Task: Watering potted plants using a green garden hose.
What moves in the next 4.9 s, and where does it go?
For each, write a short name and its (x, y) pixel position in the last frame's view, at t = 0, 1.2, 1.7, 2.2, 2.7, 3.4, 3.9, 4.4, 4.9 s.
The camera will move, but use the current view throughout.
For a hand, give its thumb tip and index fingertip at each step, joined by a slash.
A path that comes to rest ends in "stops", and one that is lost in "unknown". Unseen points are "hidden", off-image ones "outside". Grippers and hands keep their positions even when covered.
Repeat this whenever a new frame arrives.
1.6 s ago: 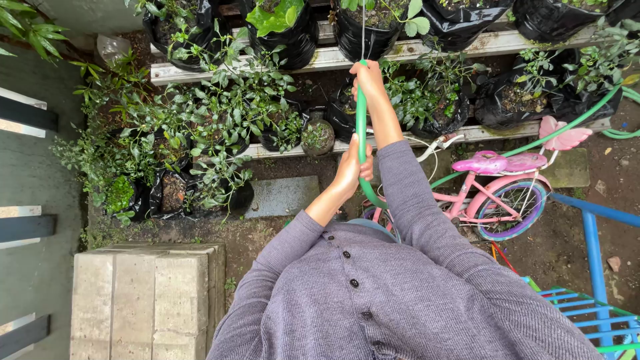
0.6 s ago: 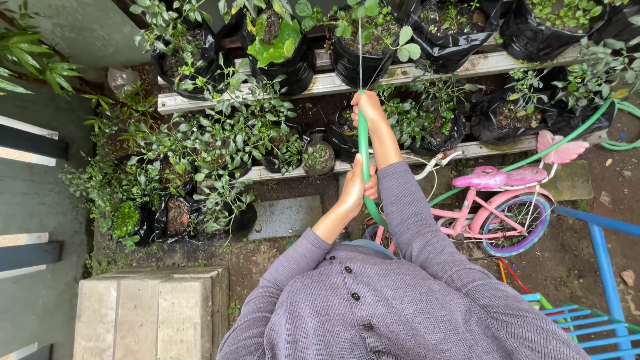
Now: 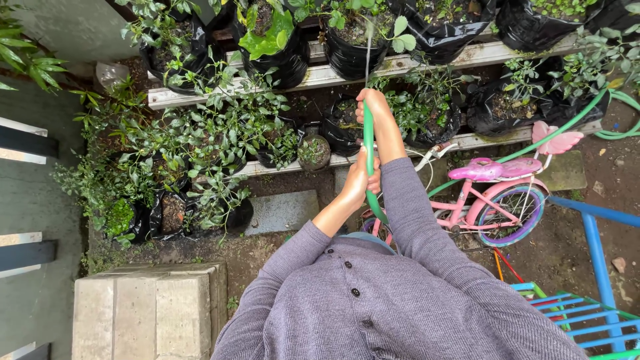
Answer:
green garden hose: (369, 138) (409, 133) (423, 134) (429, 137) (438, 128) (446, 108) (429, 111) (363, 128) (314, 154)
left hand: (362, 146)/(375, 168) (401, 140)/(405, 166) (414, 142)/(418, 168) (421, 147)/(426, 172) (427, 142)/(435, 170) (435, 123)/(445, 154) (417, 129)/(430, 160) (359, 151)/(381, 174) (309, 173)/(336, 188)
right hand: (359, 95)/(364, 98) (420, 86)/(422, 88) (435, 89)/(433, 88) (437, 90)/(438, 89) (446, 61)/(453, 43) (462, 21)/outside (434, 30)/(443, 9) (339, 65)/(341, 44) (276, 101)/(275, 88)

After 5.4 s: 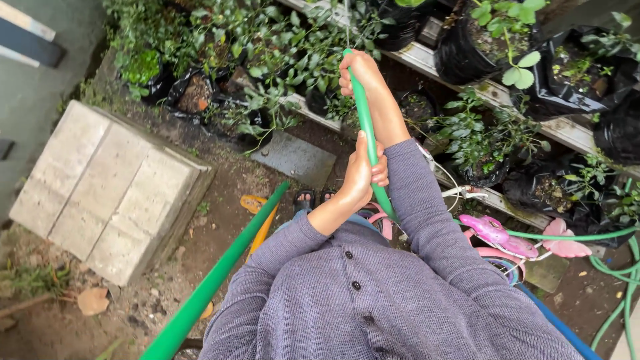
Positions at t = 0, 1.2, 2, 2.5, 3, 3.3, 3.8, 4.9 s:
green garden hose: (366, 122) (324, 152) (272, 176) (270, 170) (262, 165) (276, 154) (305, 126) (270, 68)
left hand: (360, 132)/(378, 155) (317, 159)/(339, 174) (262, 184)/(285, 194) (257, 175)/(279, 183) (258, 175)/(281, 182) (275, 169)/(298, 179) (304, 145)/(328, 158) (270, 88)/(295, 102)
right hand: (341, 65)/(346, 60) (290, 113)/(298, 113) (245, 148)/(246, 150) (244, 149)/(244, 150) (226, 144)/(228, 140) (235, 114)/(230, 97) (262, 72)/(259, 48) (213, 11)/outside

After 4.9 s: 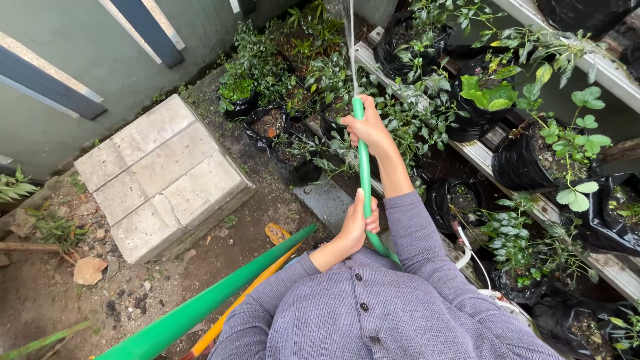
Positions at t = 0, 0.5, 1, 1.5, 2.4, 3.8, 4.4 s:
green garden hose: (365, 175) (359, 172) (356, 172) (347, 162) (354, 145) (355, 121) (345, 129)
left hand: (359, 190)/(373, 208) (354, 187)/(368, 205) (351, 184)/(366, 202) (343, 175)/(359, 192) (339, 126)/(361, 147) (350, 125)/(362, 143) (338, 126)/(351, 142)
right hand: (342, 120)/(353, 100) (345, 114)/(353, 93) (343, 111)/(349, 92) (332, 107)/(336, 86) (330, 80)/(335, 60) (351, 52)/(352, 80) (339, 63)/(337, 83)

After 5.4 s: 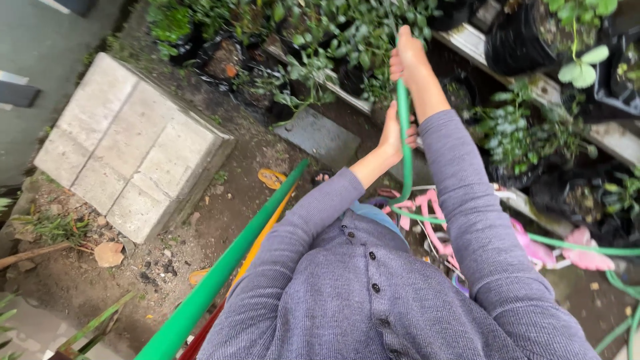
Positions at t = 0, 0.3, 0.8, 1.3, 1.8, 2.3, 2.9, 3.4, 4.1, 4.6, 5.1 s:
green garden hose: (405, 135) (453, 161) (498, 183) (510, 205) (510, 222) (518, 238) (507, 258) (494, 287) (493, 307) (490, 303) (484, 295)
left hand: (393, 100)/(411, 119) (424, 100)/(431, 105) (439, 75)/(447, 73) (442, 65)/(442, 63) (398, 71)/(393, 69) (442, 75)/(443, 69) (440, 103)/(439, 97) (435, 119)/(440, 115) (436, 127)/(440, 123) stops
right hand: (404, 24)/(397, 52) (471, 56)/(464, 82) (504, 90)/(497, 112) (503, 103)/(496, 129) (496, 100)/(494, 125) (508, 106)/(506, 132) (527, 121)/(521, 143) (528, 154)/(530, 169) (536, 181)/(534, 202) (526, 175)/(525, 197) (524, 168)/(521, 188)

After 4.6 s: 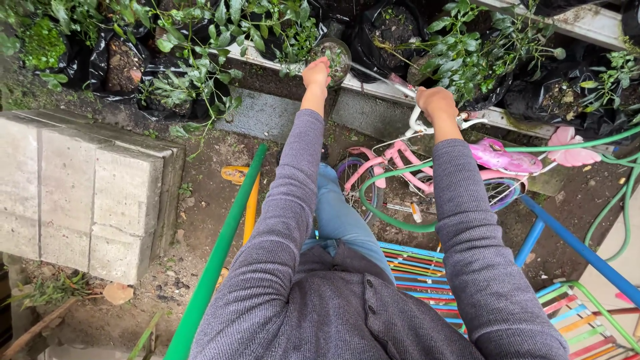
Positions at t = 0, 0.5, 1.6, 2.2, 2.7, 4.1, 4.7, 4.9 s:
green garden hose: (412, 227) (403, 223) (420, 136) (407, 134) (385, 123) (370, 111) (382, 121) (385, 128)
left hand: (324, 60)/(327, 54) (322, 58)/(328, 50) outside outside outside outside outside outside
right hand: (419, 86)/(424, 111) (412, 81)/(415, 103) outside/(424, 9) outside outside outside outside outside

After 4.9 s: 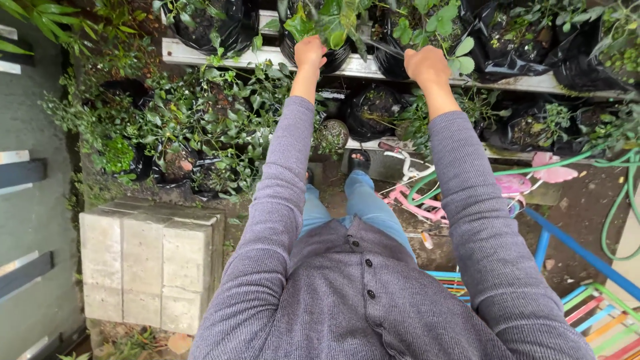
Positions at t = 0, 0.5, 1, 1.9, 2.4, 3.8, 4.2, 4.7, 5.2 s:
green garden hose: (420, 185) (431, 182) (456, 195) (462, 194) (461, 195) (455, 199) (442, 190) (441, 190) (440, 185)
left hand: (317, 35)/(322, 32) (335, 51)/(335, 48) (389, 49)/(392, 45) (416, 49)/(422, 43) (408, 52)/(412, 46) (425, 63)/(429, 61) (438, 60)/(441, 60) (436, 58)/(438, 58) (435, 55)/(438, 55)
right hand: (411, 51)/(421, 59) (433, 52)/(442, 65) (498, 69)/(507, 78) (502, 74)/(503, 87) (503, 80)/(504, 94) (512, 93)/(512, 107) (517, 93)/(517, 107) (517, 94)/(515, 109) (506, 87)/(506, 102)

